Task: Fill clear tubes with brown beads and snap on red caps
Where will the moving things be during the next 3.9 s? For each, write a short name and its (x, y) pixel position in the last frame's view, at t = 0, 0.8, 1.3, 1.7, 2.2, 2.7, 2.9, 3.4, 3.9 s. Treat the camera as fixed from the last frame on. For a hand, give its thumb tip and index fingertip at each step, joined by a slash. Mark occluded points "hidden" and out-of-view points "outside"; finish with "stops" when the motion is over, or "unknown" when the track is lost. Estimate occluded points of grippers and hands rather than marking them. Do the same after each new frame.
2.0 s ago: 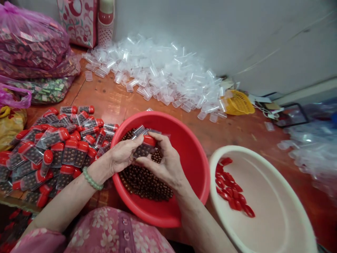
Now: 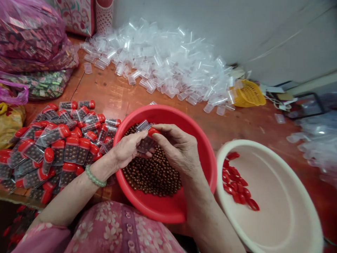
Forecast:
bead-filled tube with red cap: (147, 141) (151, 143) (151, 147) (151, 144) (145, 151) (152, 151) (152, 153) (48, 132) hidden
clear plastic tube: hidden hidden hidden hidden hidden hidden hidden (159, 139) (146, 143)
left hand: (147, 132)/(156, 142) (162, 148)/(158, 151) (157, 152)/(157, 153) (167, 151)/(158, 150) (150, 127)/(163, 145) (146, 131)/(151, 145) (145, 131)/(146, 148) (65, 127)/(61, 121) (140, 138)/(142, 135)
right hand: (154, 135)/(151, 129) (157, 140)/(155, 135) (157, 144)/(153, 140) (139, 153)/(150, 129) (138, 155)/(145, 135) (143, 154)/(148, 136) (142, 154)/(146, 136) (160, 143)/(154, 139) (147, 146)/(147, 142)

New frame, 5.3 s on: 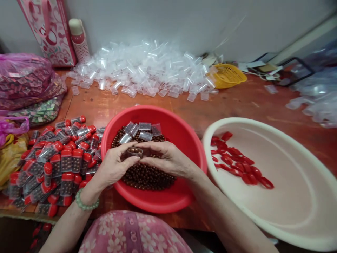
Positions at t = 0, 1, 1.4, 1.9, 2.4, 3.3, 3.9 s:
clear plastic tube: (134, 153) (137, 158) (137, 163) (131, 154) (132, 153) (130, 151) (129, 155)
red cap: hidden hidden hidden hidden hidden (150, 151) (131, 150)
left hand: (140, 158)/(141, 144) (141, 162)/(143, 157) (144, 169)/(145, 165) (138, 161)/(140, 157) (138, 157)/(141, 152) (136, 156)/(139, 151) (141, 159)/(143, 158)
right hand: (141, 159)/(132, 149) (144, 162)/(145, 154) (157, 142)/(154, 139) (148, 136)/(149, 132) (155, 137)/(156, 132) (153, 154)/(148, 150) (135, 148)/(137, 149)

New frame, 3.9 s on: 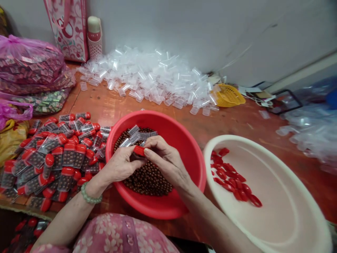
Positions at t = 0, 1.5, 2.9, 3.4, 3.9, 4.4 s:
clear plastic tube: (136, 155) (138, 158) (132, 154) (133, 155) (131, 162) (43, 146)
red cap: (140, 150) (141, 155) (135, 143) (134, 146) (130, 153) (51, 141)
left hand: (147, 161)/(149, 160) (146, 163)/(146, 163) (131, 129)/(151, 142) (135, 134)/(150, 146) (130, 150)/(133, 155) (49, 148)/(58, 138)
right hand: (145, 149)/(146, 150) (143, 151)/(147, 155) (126, 160)/(131, 135) (128, 158)/(129, 137) (125, 162)/(122, 143) (145, 143)/(141, 138)

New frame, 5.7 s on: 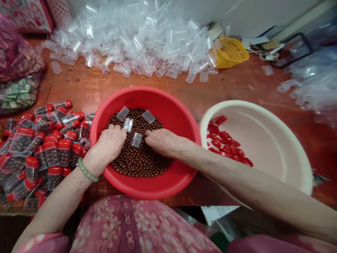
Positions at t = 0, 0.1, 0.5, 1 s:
clear plastic tube: (147, 138) (143, 141) (127, 157) (137, 152)
left hand: (117, 136)/(121, 135) (117, 136)/(121, 135) (120, 134)/(122, 133) (143, 162)/(151, 139)

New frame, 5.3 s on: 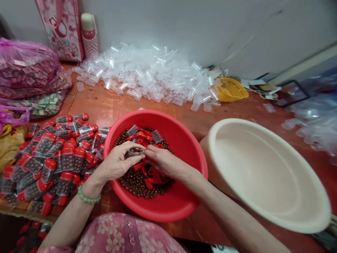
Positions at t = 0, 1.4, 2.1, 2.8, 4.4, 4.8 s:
clear plastic tube: (135, 151) (133, 151) (132, 154) (135, 154) (129, 163) (41, 145)
red cap: (146, 155) (144, 149) (137, 148) (139, 147) (130, 154) (50, 138)
left hand: (144, 157)/(147, 152) (142, 156)/(144, 148) (152, 160)/(156, 156) (152, 161)/(147, 161) (124, 144)/(136, 163) (55, 142)/(49, 136)
right hand: (145, 158)/(141, 159) (146, 153)/(142, 148) (143, 152)/(136, 146) (143, 150)/(139, 147) (126, 170)/(120, 150) (146, 149)/(141, 147)

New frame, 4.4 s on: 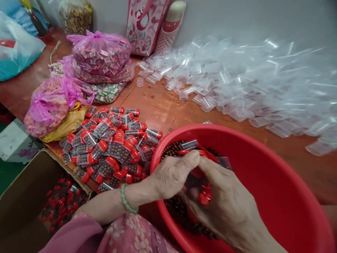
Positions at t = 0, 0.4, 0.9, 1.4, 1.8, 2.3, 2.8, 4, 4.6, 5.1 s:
clear plastic tube: (194, 179) (102, 122) hidden hidden hidden hidden hidden hidden hidden hidden
red cap: (199, 169) (109, 119) hidden hidden hidden hidden hidden hidden hidden hidden
clear plastic tube: hidden (191, 171) (189, 172) (185, 171) (174, 178) (205, 180) (232, 178) (219, 167) (215, 162) (208, 165)
left hand: (195, 153)/(203, 182) (113, 124)/(108, 117) (164, 144)/(167, 137) (186, 154)/(185, 155) (186, 154)/(184, 155) (202, 152)/(200, 152) (233, 189)/(237, 183) (221, 178)/(229, 172) (217, 176)/(223, 171) (213, 176)/(221, 174)
right hand: (181, 183)/(188, 159) (209, 170)/(201, 164) (195, 174)/(189, 168) (188, 174)/(180, 172) (173, 190)/(165, 177) (201, 192)/(188, 171) (220, 186)/(211, 164) (214, 193)/(216, 192) (208, 196)/(212, 205) (243, 180)/(240, 166)

